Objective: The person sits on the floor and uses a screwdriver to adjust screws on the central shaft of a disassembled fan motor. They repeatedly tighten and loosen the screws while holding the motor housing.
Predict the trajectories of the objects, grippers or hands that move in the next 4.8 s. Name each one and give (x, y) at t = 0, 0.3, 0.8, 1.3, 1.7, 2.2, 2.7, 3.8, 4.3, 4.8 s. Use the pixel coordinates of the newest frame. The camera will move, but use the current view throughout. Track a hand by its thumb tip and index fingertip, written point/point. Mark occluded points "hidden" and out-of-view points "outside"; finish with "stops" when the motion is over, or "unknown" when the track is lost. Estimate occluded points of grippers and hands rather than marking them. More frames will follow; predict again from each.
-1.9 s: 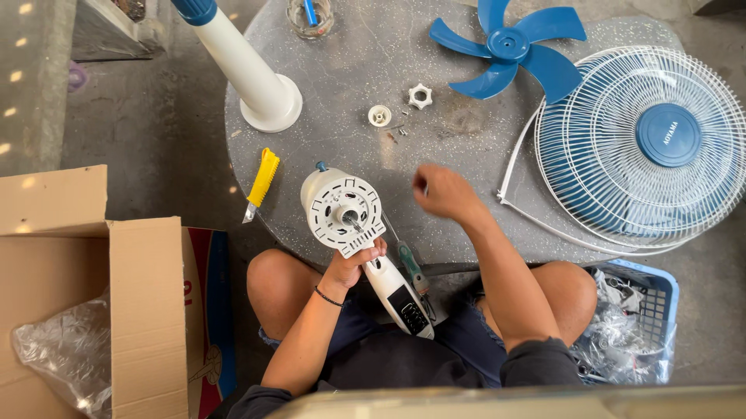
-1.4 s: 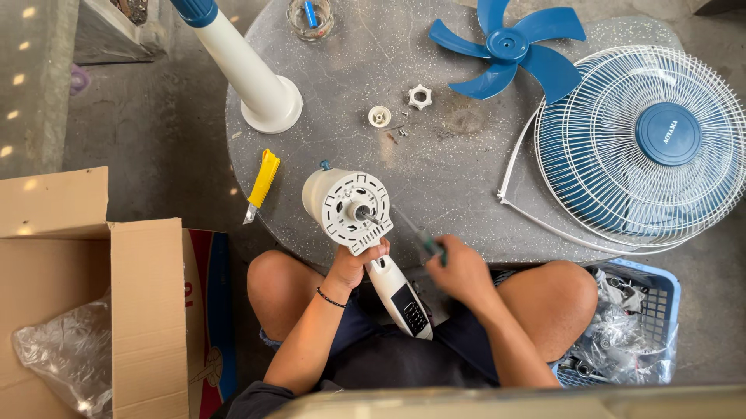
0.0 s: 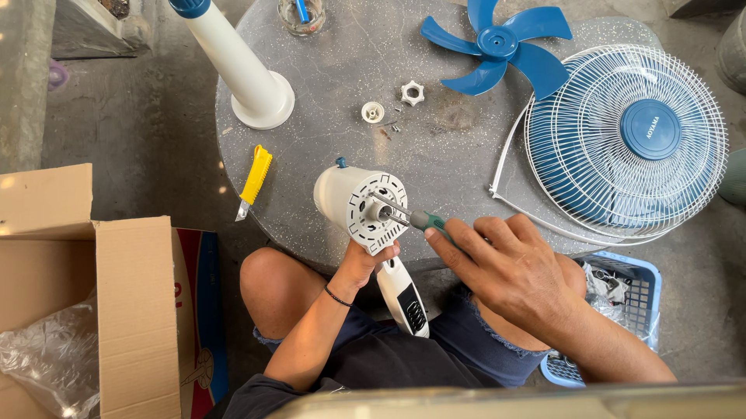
white fan motor housing with control panel: (367, 221) (369, 220) (371, 220) (372, 221) (374, 221) (372, 221) (322, 207) (318, 202) (319, 202) (330, 199)
green-handled screwdriver: (420, 219) (422, 222) (424, 211) (425, 215) (428, 212) (428, 210) (450, 172) (430, 162) (442, 179) (421, 228)
left hand: (396, 252)/(393, 232) (398, 250)/(394, 230) (401, 250)/(397, 232) (402, 251)/(399, 233) (402, 251)/(400, 236) (401, 252)/(397, 237) (353, 233)/(348, 218) (348, 227)/(343, 212) (352, 228)/(346, 211) (362, 226)/(358, 200)
right hand: (468, 262)/(433, 230) (460, 264)/(432, 233) (472, 246)/(445, 213) (452, 239)/(445, 211) (443, 241)/(445, 212) (435, 237)/(440, 210) (457, 181)/(460, 164) (436, 176)/(444, 164) (449, 195)/(458, 183) (435, 242)/(436, 227)

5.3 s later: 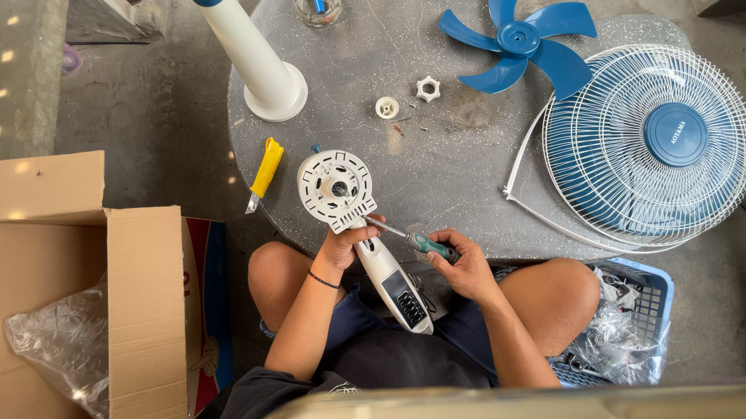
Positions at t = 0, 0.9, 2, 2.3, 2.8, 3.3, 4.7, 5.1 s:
white fan motor housing with control panel: (339, 204) (305, 209) (284, 235) (282, 232) (283, 232) (342, 235) (345, 233) (354, 234)
green-handled screwdriver: (417, 241) (493, 266) (508, 305) (501, 302) (490, 296) (469, 276) (442, 257) (440, 264)
left hand: (373, 232)/(371, 208) (342, 234)/(338, 221) (323, 272)/(317, 251) (326, 264)/(321, 243) (327, 263)/(321, 246) (370, 267)/(374, 241) (378, 262)/(372, 240) (383, 267)/(380, 244)
right hand: (430, 256)/(429, 243) (511, 279)/(511, 263) (508, 305)/(522, 312) (474, 280)/(477, 285) (489, 301)/(500, 293) (491, 284)/(487, 274) (462, 262)/(457, 252) (466, 279)/(456, 260)

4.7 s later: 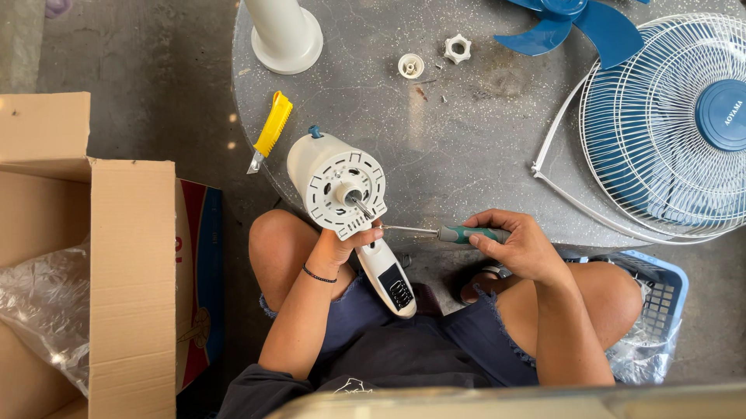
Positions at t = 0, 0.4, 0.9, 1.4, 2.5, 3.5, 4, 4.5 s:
white fan motor housing with control panel: (343, 201) (353, 203) (355, 208) (339, 196) (346, 195) (363, 121) (344, 128) (346, 134)
green-handled screwdriver: (450, 234) (451, 240) (452, 243) (441, 237) (414, 237) (441, 200) (429, 185) (405, 173)
left hand: (378, 235)/(373, 211) (383, 241)/(381, 216) (386, 245)/(391, 207) (375, 230)/(378, 201) (381, 227)/(379, 194) (390, 168)/(389, 152) (377, 172)/(376, 154) (382, 169)/(378, 155)
right hand: (472, 240)/(466, 229) (479, 259)/(469, 237) (480, 260)/(470, 237) (466, 261)/(470, 236) (435, 263)/(434, 240) (470, 251)/(463, 205) (455, 214)/(456, 190) (430, 201)/(430, 176)

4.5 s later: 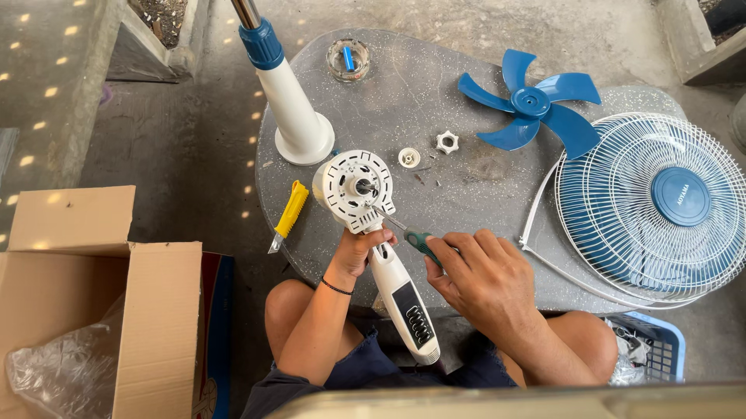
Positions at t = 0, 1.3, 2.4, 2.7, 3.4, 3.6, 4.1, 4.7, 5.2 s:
green-handled screwdriver: (414, 239) (417, 232) (417, 222) (427, 228) (435, 213) stops
right hand: (433, 260)/(433, 241) (434, 256)/(432, 234) (432, 253)/(428, 228) (430, 260)/(439, 235) (435, 228)/(450, 199) (436, 226)/(445, 196) (439, 226)/(455, 203) (440, 223)/(456, 194) (448, 220)/(455, 203)

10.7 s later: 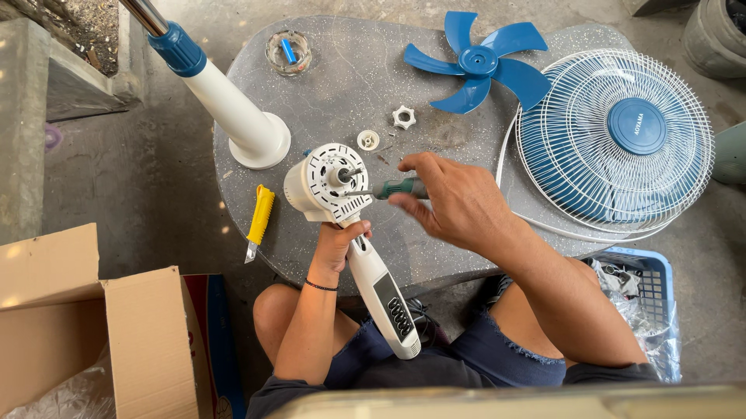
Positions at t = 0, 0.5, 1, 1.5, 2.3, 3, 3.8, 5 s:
white fan motor housing with control panel: (335, 197) (334, 197) (340, 201) (344, 202) (355, 205) (359, 207) (321, 194) (317, 192)
green-handled screwdriver: (386, 190) (385, 191) (399, 199) (403, 201) (421, 207) (418, 210) (424, 173) (423, 225)
left hand: (366, 226)/(361, 211) (366, 225)/(360, 211) (371, 231)/(365, 217) (375, 233)/(370, 220) (386, 237)/(382, 223) (390, 239)/(385, 225) (351, 222)/(344, 211) (351, 217)/(346, 198)
right hand: (400, 199)/(406, 165) (397, 209)/(406, 178) (425, 210)/(417, 189) (432, 211)/(410, 193) (436, 222)/(427, 201) (448, 232)/(433, 210) (455, 192)/(429, 173) (425, 239)/(429, 219)

